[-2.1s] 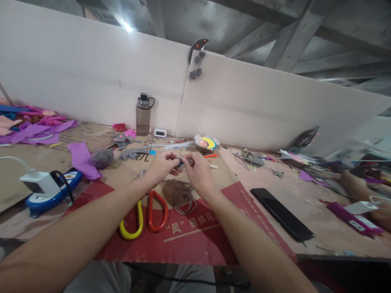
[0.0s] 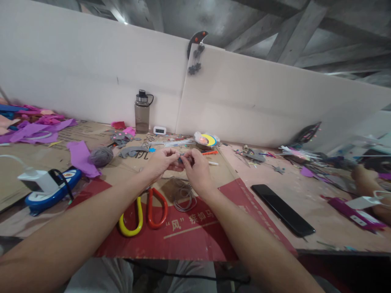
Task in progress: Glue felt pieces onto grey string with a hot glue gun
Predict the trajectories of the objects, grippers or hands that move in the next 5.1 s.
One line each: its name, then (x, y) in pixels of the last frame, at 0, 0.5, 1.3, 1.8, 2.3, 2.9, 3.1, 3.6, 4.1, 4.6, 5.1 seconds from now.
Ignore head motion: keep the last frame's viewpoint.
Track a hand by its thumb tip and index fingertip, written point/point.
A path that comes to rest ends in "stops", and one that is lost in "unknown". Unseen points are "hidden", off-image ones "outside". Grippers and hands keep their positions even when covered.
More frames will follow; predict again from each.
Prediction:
blue hot glue gun: hidden hidden hidden hidden (193, 168) (193, 161) (200, 151) (198, 142) (194, 145) stops
small blue felt piece: (180, 160) (180, 158) (181, 160) (165, 147) (124, 128) (162, 139) (166, 142) (167, 142) stops
left hand: (183, 154)/(180, 158) (181, 154)/(177, 157) (183, 156)/(181, 159) (165, 145)/(163, 148) (123, 129)/(122, 129) (160, 136)/(158, 138) (164, 140)/(161, 142) (165, 139)/(164, 142) (167, 139)/(165, 141) (167, 140)/(166, 143) (167, 140)/(167, 144)
right hand: (184, 157)/(185, 161) (183, 157)/(186, 159) (183, 158)/(185, 159) (182, 156)/(182, 161) (182, 149)/(177, 156) (196, 168)/(198, 168) (201, 160)/(200, 159) (195, 155)/(195, 146) (192, 157)/(192, 149) stops

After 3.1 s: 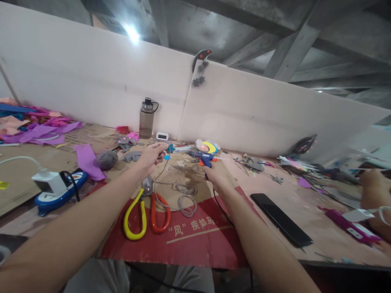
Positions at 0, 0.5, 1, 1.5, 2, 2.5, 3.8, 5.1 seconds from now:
blue hot glue gun: (203, 158) (202, 150) (198, 153) (197, 154) (196, 153) (195, 154) (203, 168) hidden
small blue felt piece: (171, 148) (172, 148) (174, 147) (175, 148) (174, 150) (174, 150) (180, 150) (186, 157)
left hand: (170, 146)/(166, 148) (170, 146)/(169, 148) (172, 146)/(170, 147) (173, 147)/(172, 149) (173, 146)/(172, 151) (173, 147)/(173, 150) (178, 151)/(177, 151) (186, 157)/(187, 157)
right hand: (203, 167)/(202, 166) (199, 162)/(199, 153) (196, 164)/(196, 156) (196, 166)/(195, 157) (195, 165)/(195, 158) (195, 166)/(195, 158) (205, 163)/(213, 166) (189, 156)/(189, 158)

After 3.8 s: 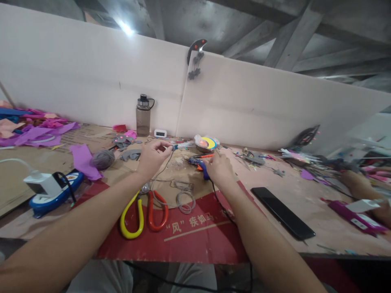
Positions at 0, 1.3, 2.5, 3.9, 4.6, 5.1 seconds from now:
small blue felt piece: (175, 147) (181, 154) (179, 155) (181, 159) (146, 142) (147, 137)
grey string: (185, 198) (187, 202) (188, 202) (188, 201) (183, 188) (179, 200)
left hand: (172, 149)/(172, 148) (181, 154)/(183, 154) (181, 154)/(178, 156) (183, 155)/(180, 160) (144, 141)/(142, 141) (145, 136)/(144, 137)
right hand: (202, 159)/(210, 161) (185, 153)/(185, 154) (183, 155)/(183, 157) (183, 156)/(183, 159) (184, 141)/(181, 146) (196, 164)/(197, 171)

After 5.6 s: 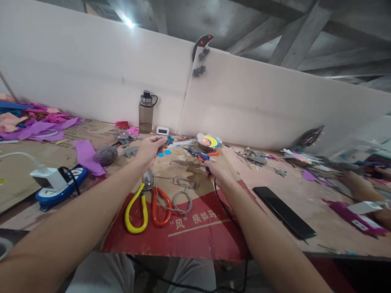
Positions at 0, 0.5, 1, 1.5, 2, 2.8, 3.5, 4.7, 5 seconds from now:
blue hot glue gun: (203, 155) (205, 145) (197, 149) (197, 149) (197, 149) (198, 150) (197, 150) (203, 148) (201, 159)
small blue felt piece: (169, 140) (173, 143) (175, 144) (175, 144) (175, 145) (176, 145) (174, 144) (170, 144) (174, 144)
left hand: (168, 138)/(167, 139) (172, 143)/(170, 144) (173, 144)/(172, 144) (174, 144)/(173, 145) (174, 144)/(173, 145) (174, 144)/(173, 146) (174, 144)/(173, 145) (170, 142)/(167, 143) (172, 143)/(170, 144)

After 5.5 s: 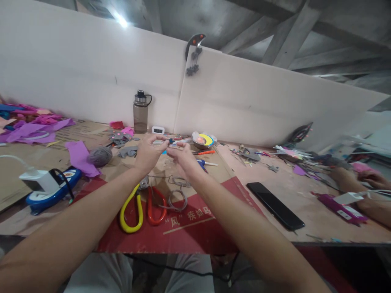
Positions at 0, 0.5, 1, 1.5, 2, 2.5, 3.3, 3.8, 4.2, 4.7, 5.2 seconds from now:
small blue felt piece: (171, 142) (172, 144) (174, 147) (176, 147) (178, 147) (176, 147) (170, 147) (172, 147) (172, 147) (173, 148) (176, 149)
left hand: (168, 142)/(168, 141) (171, 142)/(169, 144) (175, 144)/(172, 146) (175, 144)/(175, 146) (172, 145)/(175, 145) (177, 147)/(174, 149) (171, 146)/(167, 148) (173, 148)/(170, 150) (174, 148)/(170, 150) (175, 148)/(170, 151) (177, 149)/(175, 151)
right hand: (170, 148)/(180, 143) (177, 146)/(178, 144) (179, 146)/(180, 147) (180, 145)/(179, 146) (182, 145)/(181, 147) (179, 147)/(178, 149) (177, 149)/(177, 148) (178, 147)/(176, 150) (177, 147)/(178, 148) (180, 146)/(179, 148) (181, 145)/(181, 149)

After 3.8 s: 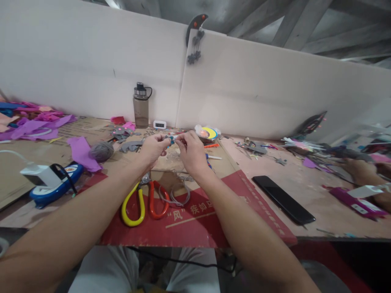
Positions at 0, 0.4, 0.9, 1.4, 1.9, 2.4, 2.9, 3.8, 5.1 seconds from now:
blue hot glue gun: (207, 160) (207, 160) (207, 160) (207, 160) (207, 160) (207, 160) (194, 155) (183, 129) (178, 136)
small blue felt piece: (172, 140) (173, 140) (173, 140) (176, 142) (172, 139) (157, 127) (158, 130) (163, 137) (162, 139)
left hand: (173, 141)/(170, 143) (174, 141)/(170, 143) (175, 141)/(170, 144) (177, 142)/(175, 144) (173, 138)/(170, 140) (158, 128)/(156, 131) (158, 129)/(155, 131) (164, 136)/(161, 140) (164, 137)/(159, 141)
right hand: (178, 139)/(177, 143) (178, 140)/(178, 141) (181, 138)/(179, 141) (182, 137)/(181, 142) (177, 141)/(178, 146) (199, 146)/(202, 151) (204, 159)/(204, 164) (185, 146)/(184, 139) (184, 150)/(183, 139)

